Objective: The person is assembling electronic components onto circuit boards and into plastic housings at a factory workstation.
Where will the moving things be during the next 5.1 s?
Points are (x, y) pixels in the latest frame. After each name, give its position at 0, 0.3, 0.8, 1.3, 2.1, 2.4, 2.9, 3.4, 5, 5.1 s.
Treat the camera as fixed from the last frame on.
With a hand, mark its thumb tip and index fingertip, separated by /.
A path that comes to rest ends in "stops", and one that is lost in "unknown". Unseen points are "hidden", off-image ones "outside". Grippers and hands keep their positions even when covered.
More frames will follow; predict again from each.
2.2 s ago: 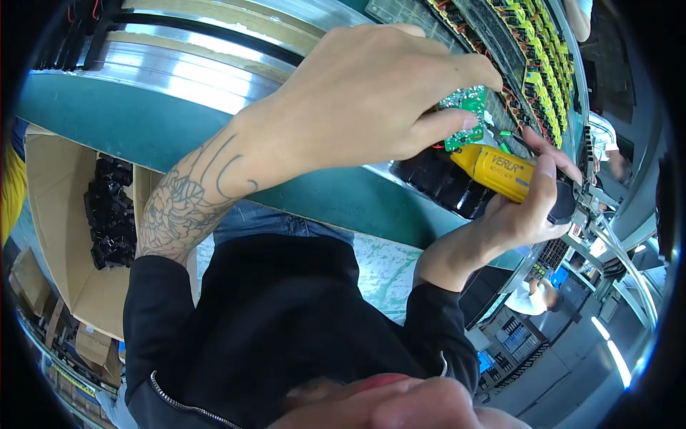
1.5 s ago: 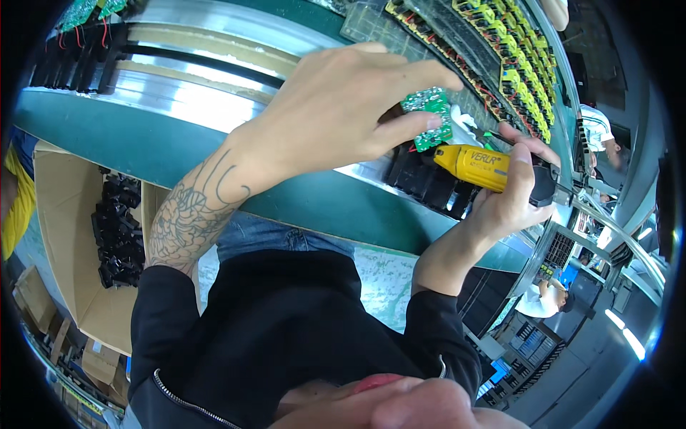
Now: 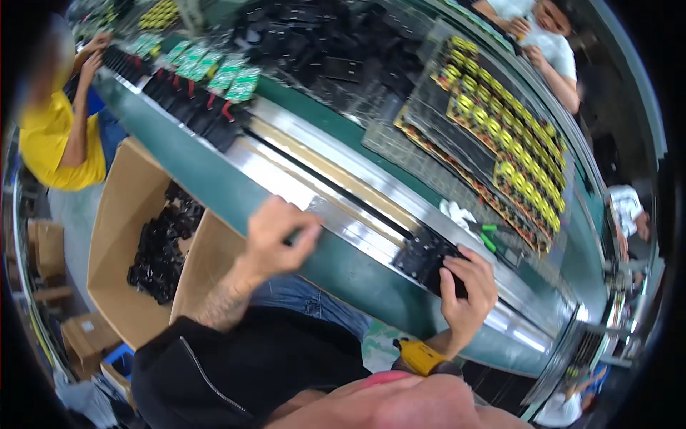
yellow pneumatic tool: (422, 357) (422, 357) (422, 357) (422, 357) (422, 357) (422, 357) (422, 357) (454, 351) (471, 262) (473, 262)
green circuit board: hidden hidden (516, 185) (431, 194) (459, 209) (456, 212) (453, 214) (442, 207) stops
black plastic housing: (461, 285) (475, 289) stops
left hand: (311, 227)/(318, 218) (360, 272)/(380, 259) (342, 271)/(354, 239) (426, 206)/(431, 161) (453, 219)/(467, 186) (450, 216)/(463, 186) (446, 218)/(460, 191) (438, 214)/(451, 186) (428, 212)/(438, 182) (428, 211)/(438, 182)
right hand: (443, 273)/(447, 266) (483, 242)/(489, 234) (517, 186)/(520, 182) (471, 234)/(480, 227) (435, 239)/(440, 237) (432, 238)/(436, 237) (430, 239)/(435, 239) (489, 379)/(471, 362) (486, 260)/(510, 244) (491, 263)/(515, 248)

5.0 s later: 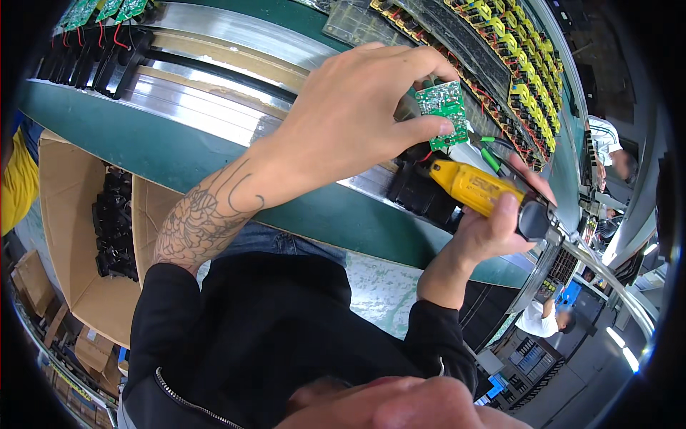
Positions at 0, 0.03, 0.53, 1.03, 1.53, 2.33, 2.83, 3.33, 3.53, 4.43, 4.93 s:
yellow pneumatic tool: (485, 195) (488, 197) (426, 322) (426, 322) (426, 322) (426, 322) (453, 301) (489, 198) (488, 194) (466, 288) (454, 312)
green circuit board: (443, 114) (442, 114) (453, 128) (449, 122) (452, 130) (448, 128) (469, 153) (474, 158) (475, 161) (454, 124) (349, 54)
black plastic housing: (408, 182) (408, 182) (408, 182) (408, 182) (408, 182) (408, 182) (408, 182) (408, 182) (408, 182) (408, 182) (285, 87)
black plastic housing: (451, 212) (451, 212) (451, 212) (451, 212) (451, 212) (451, 212) (451, 212) (451, 212) (451, 212) (451, 212) (464, 220)
left hand: (427, 124)/(441, 84) (427, 124)/(441, 84) (438, 135)/(455, 96) (436, 127)/(442, 95) (434, 134)/(441, 107) (430, 132)/(449, 103) (442, 149)/(469, 140) (443, 148)/(457, 139) (444, 146)/(456, 137) (448, 149)/(468, 130) (306, 142)/(299, 115)
right hand: (505, 196)/(529, 176) (512, 203)/(534, 182) (451, 171)/(455, 163) (441, 172)/(479, 145) (438, 177)/(474, 153) (458, 209)/(479, 185) (449, 324)/(450, 309) (502, 185)/(521, 173) (504, 179)/(523, 168) (477, 353)/(492, 280) (484, 257)/(489, 241)

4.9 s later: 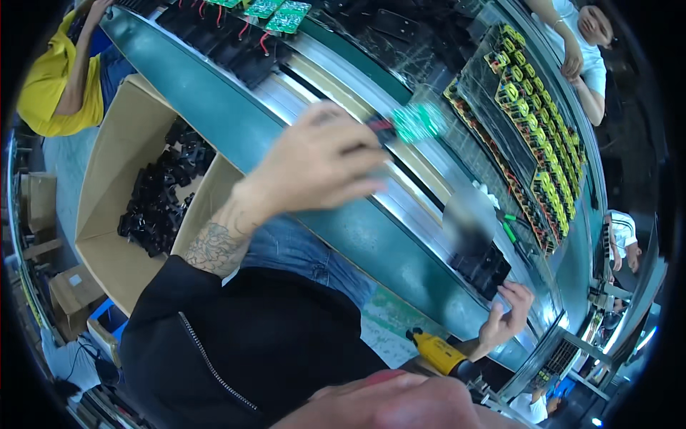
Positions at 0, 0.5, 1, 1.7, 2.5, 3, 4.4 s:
yellow pneumatic tool: (442, 355) (442, 355) (442, 355) (442, 355) (442, 355) (442, 355) (488, 230)
green circuit board: (418, 122) (311, 35) stops
green circuit board: hidden (538, 200) (537, 173) (517, 168) (481, 178) (476, 177) (445, 166)
black plastic housing: (375, 133) (278, 81) stops
black plastic housing: (480, 267) (454, 239) stops
black plastic housing: (494, 279) (473, 250) (473, 250) (473, 250) hidden hidden hidden
left hand: (375, 178)/(376, 157) (342, 196)/(364, 187) (337, 191)/(356, 179) (511, 181)/(511, 145) (467, 174)/(473, 150) (461, 172)/(471, 148) (430, 172)/(444, 143)
right hand: (493, 308)/(499, 295) (529, 207)/(534, 197) (539, 193)/(542, 186) (515, 220)/(521, 217) unknown

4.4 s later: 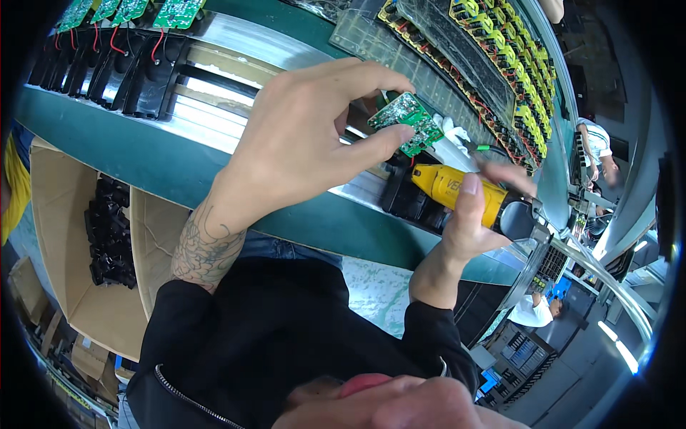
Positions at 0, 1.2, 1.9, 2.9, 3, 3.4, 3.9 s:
yellow pneumatic tool: (469, 195) (431, 322) stops
green circuit board: (407, 123) (420, 133) (439, 141) stops
left hand: (388, 133)/(402, 94) (402, 143)/(431, 102) (416, 147)/(450, 113) (410, 147)/(443, 114) (410, 147)/(443, 114) (416, 147)/(430, 111) (421, 151)/(425, 112)
right hand: (466, 179)/(498, 160) (453, 182)/(457, 167) (432, 177)/(437, 171) (427, 178)/(435, 171) stops

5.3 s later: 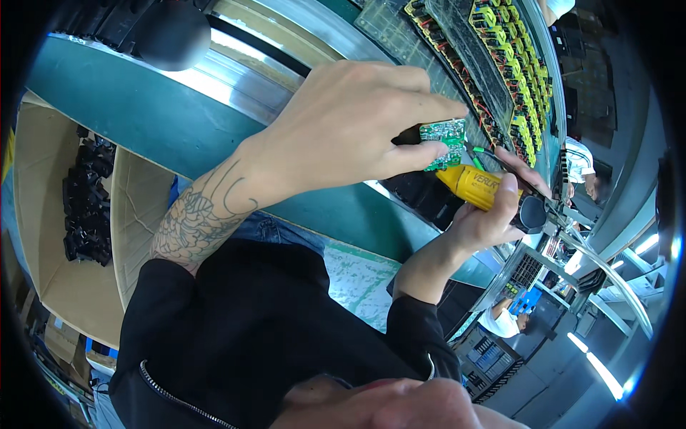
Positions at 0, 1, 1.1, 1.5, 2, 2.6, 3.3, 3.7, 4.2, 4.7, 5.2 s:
yellow pneumatic tool: (488, 192) (486, 191) (486, 190) (495, 217) (425, 247) stops
green circuit board: (443, 144) (444, 143) (443, 142) (442, 137) (433, 107) outside stops
green circuit board: hidden hidden hidden hidden hidden hidden hidden hidden (515, 121) (530, 122) (487, 100)
black plastic housing: (405, 187) (405, 187) (405, 187) (405, 187) (410, 147) (144, 12) (156, 19) stops
left hand: (423, 139)/(445, 107) (426, 138)/(435, 109) (426, 138)/(435, 108) (421, 135)/(450, 102) (396, 199)/(398, 179) (163, 48)/(181, 20) (239, 126)/(262, 114) (237, 107)/(259, 97) (231, 106)/(253, 93) (299, 125)/(320, 98) (505, 119)/(505, 81)
right hand: (514, 180)/(526, 167) (504, 177)/(516, 166) (502, 178)/(518, 169) (529, 221)/(539, 207) (488, 285)/(483, 247) (442, 220)/(448, 209) (508, 148)/(511, 144) (505, 133)/(505, 129) (509, 141)/(512, 140) (536, 151)/(536, 142) (479, 178)/(481, 166)

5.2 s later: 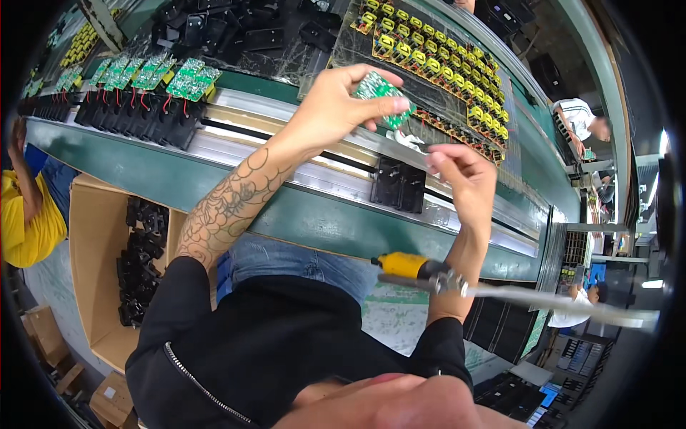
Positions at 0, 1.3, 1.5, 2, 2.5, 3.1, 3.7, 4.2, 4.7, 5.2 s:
yellow pneumatic tool: (413, 267) (413, 267) (413, 267) (437, 180) (437, 174) (438, 173) (436, 260) stops
green circuit board: (384, 100) (384, 138) (385, 136) (384, 135) (382, 135) (381, 134) (389, 141) (411, 146) stops
left hand: (398, 103)/(395, 79) (391, 150)/(392, 121) (393, 148)/(391, 120) (391, 146)/(388, 119) (390, 148)/(388, 119) (389, 146)/(387, 117) (396, 153)/(403, 122) (408, 158)/(416, 120) stops
right hand: (425, 160)/(423, 149) (394, 175)/(400, 173) (450, 243)/(444, 208) (445, 172)/(463, 152) (442, 160)/(452, 142) (447, 161)/(454, 145) (434, 177)/(429, 170) (411, 178)/(413, 171) stops

